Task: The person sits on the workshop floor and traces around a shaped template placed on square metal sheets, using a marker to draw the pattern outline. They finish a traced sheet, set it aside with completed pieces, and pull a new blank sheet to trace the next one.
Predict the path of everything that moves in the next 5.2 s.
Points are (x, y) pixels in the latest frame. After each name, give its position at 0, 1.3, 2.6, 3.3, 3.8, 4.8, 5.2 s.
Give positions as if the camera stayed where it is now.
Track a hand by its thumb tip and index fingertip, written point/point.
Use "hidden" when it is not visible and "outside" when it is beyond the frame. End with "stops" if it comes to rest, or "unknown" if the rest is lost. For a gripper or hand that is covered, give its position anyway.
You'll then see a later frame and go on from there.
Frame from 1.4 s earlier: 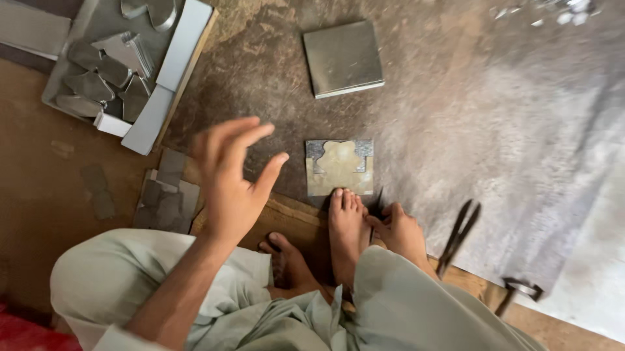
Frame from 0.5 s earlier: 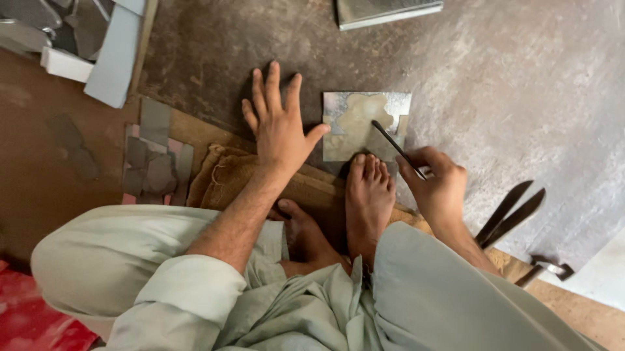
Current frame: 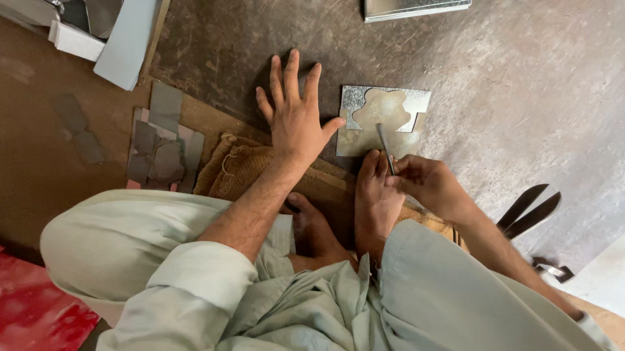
thin black scribing tool: (388, 155) (383, 126) (355, 70) (376, 83) (365, 75) (437, 83) (454, 103)
left hand: (344, 122)/(317, 67) (344, 117)/(318, 66) (398, 166)/(385, 125) (385, 158)/(398, 118) (403, 134)/(393, 92) (392, 162)/(393, 124) (394, 153)/(401, 115)
right hand: (390, 183)/(387, 177) (355, 119)/(364, 115) (351, 112)/(346, 105) (360, 107)/(362, 107) (364, 110)/(365, 100) (407, 95)/(403, 90) (416, 100)/(424, 94)

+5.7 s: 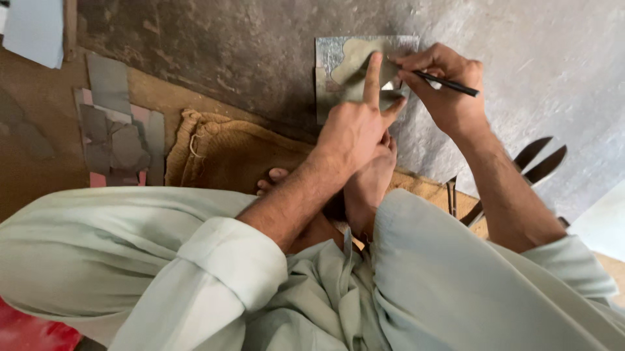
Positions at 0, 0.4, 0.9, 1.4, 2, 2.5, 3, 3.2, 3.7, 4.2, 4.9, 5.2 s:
thin black scribing tool: (437, 80) (429, 101) (432, 87) (455, 54) (429, 88) (430, 85) (452, 68) (453, 93) (464, 111) stops
square metal sheet: (365, 79) (365, 79) (365, 79) (365, 79) (365, 79) (365, 79) (365, 79) (365, 79) (377, 50) outside outside outside
left hand: (385, 144)/(405, 98) (373, 128)/(402, 95) (376, 117)/(405, 89) (387, 134)/(404, 93) (383, 138)/(403, 93) (383, 128)/(400, 92) (379, 126)/(403, 93) (369, 104)/(375, 60) (305, 36)/(293, 22) outside outside outside
right hand: (404, 73)/(412, 69) (405, 82)/(413, 80) (404, 94)/(403, 85) (421, 67)/(422, 62) (405, 79)/(407, 68) (406, 91)/(407, 84) (421, 70)/(426, 65) (440, 118)/(449, 112) outside unknown

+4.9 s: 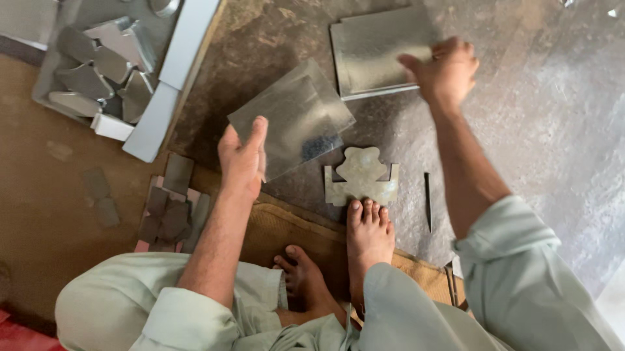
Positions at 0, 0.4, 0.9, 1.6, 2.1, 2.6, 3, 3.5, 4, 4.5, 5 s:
shaped brass-colored template: (361, 178) (361, 178) (361, 178) (361, 178) (361, 178) (361, 178) (361, 178) (361, 178) (357, 179) (362, 195) (368, 177)
square metal sheet: (280, 129) (309, 127) (309, 135) (352, 113) (348, 126) (344, 120) (241, 90) stops
square metal sheet: (305, 109) (329, 114) (334, 125) (354, 110) (350, 123) (343, 119) (240, 90) hidden hidden hidden hidden
square metal sheet: (388, 47) (368, 100) (372, 119) (356, 106) (352, 120) (344, 118) (240, 90) hidden hidden hidden hidden
square metal sheet: hidden (373, 50) (373, 50) (373, 50) (373, 50) (373, 50) (373, 50) (381, 65) (362, 156) (373, 188) (374, 171)
left hand: (261, 120)/(258, 118) (274, 118)/(271, 114) (281, 124)/(280, 110) (335, 136)/(306, 86) (334, 150)/(303, 101) (299, 119)/(293, 105) (220, 113)/(193, 105) (295, 122)/(274, 98) (330, 169)/(323, 148) (311, 135)/(310, 108) (336, 185)/(328, 168)
right hand: (395, 53)/(441, 37) (392, 103)/(401, 96) (400, 120)/(398, 115) (374, 142)/(386, 116) (372, 142)/(375, 128) (367, 136)/(375, 131) (369, 66)/(437, 21) (414, 70)/(423, 58) (394, 167)/(393, 158) (403, 200)/(404, 193) (391, 195)/(406, 182)

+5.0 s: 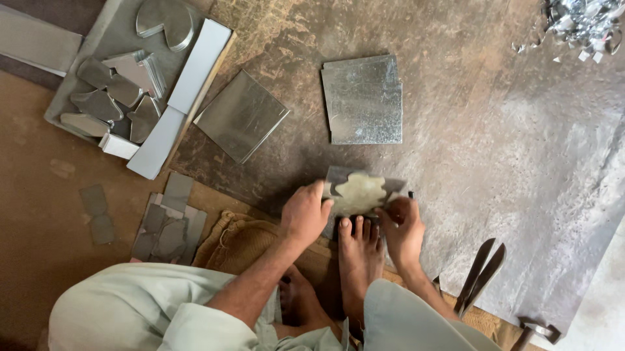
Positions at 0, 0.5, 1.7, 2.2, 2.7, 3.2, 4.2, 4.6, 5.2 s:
thin black scribing tool: (411, 197) (411, 197) (411, 197) (411, 197) (411, 197) (411, 220) (426, 219) (439, 217) (387, 239)
shaped brass-colored template: (359, 194) (365, 162) (357, 190) (353, 203) stops
square metal sheet: (364, 190) (365, 158) (358, 188) (355, 199) stops
left hand: (329, 203)/(323, 187) (330, 178)/(327, 169) (329, 218)/(333, 190) (331, 231)/(333, 202) (328, 227)/(333, 196) (362, 202)/(353, 188) (378, 207)/(376, 199) (380, 208)/(377, 199) (347, 205)/(340, 176)
right hand: (380, 213)/(394, 202) (397, 173)/(405, 157) (378, 223)/(380, 195) (380, 233)/(380, 206) (381, 231)/(381, 208) (403, 238)/(412, 234) (387, 238)/(391, 232) (393, 236)/(396, 233) (366, 237)/(370, 231)

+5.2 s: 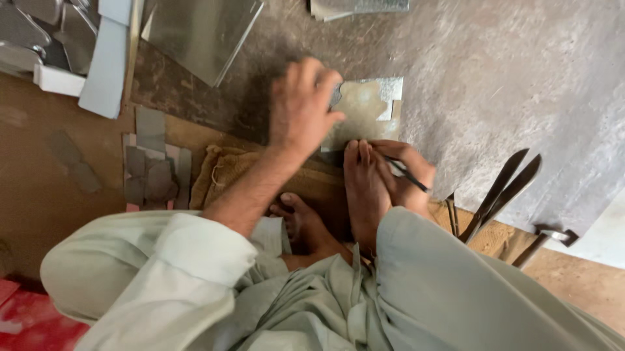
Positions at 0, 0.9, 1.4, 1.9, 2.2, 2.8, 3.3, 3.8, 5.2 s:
thin black scribing tool: (401, 172) (344, 184) (349, 185) (349, 180) (355, 96) (363, 99) (351, 98) (354, 119) (335, 52)
left hand: (351, 121)/(340, 85) (328, 129)/(313, 66) (326, 131)/(311, 62) (325, 129)/(308, 60) (325, 118)/(308, 57) (323, 118)/(308, 60) (323, 116)/(307, 59) (323, 115)/(308, 58) (373, 149)/(359, 116)
right hand: (374, 157)/(379, 150) (332, 168)/(325, 162) (333, 168)/(328, 163) (335, 166)/(332, 159) (332, 107)/(334, 99) (340, 109)/(337, 101) (329, 102)/(328, 97) (334, 115)/(337, 110) (332, 90)/(330, 86)

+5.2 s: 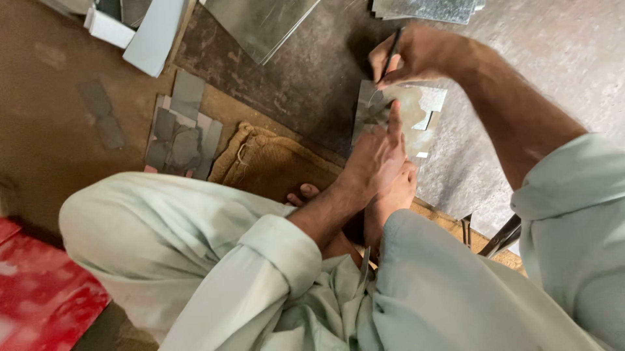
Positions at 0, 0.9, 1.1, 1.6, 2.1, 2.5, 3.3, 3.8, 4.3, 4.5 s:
thin black scribing tool: (390, 55) (394, 79) (398, 73) (390, 63) (427, 64) (454, 85) (446, 134) (457, 144) (449, 130) (457, 116)
left hand: (403, 159)/(395, 123) (396, 169)/(400, 114) (393, 162)/(402, 116) (388, 148)/(397, 116) (390, 164)/(400, 113) (398, 148)/(405, 107) (406, 171)/(422, 134) (409, 183)/(421, 134) (407, 174)/(427, 135) (407, 167)/(430, 131)
right hand: (377, 92)/(375, 88) (379, 107)/(375, 104) (382, 102)/(375, 97) (383, 95)/(386, 91) (403, 86)/(398, 83) (419, 94)/(418, 88) (425, 118)/(430, 114) (429, 132)/(434, 127) (427, 137)/(427, 130) (440, 131)/(436, 126)

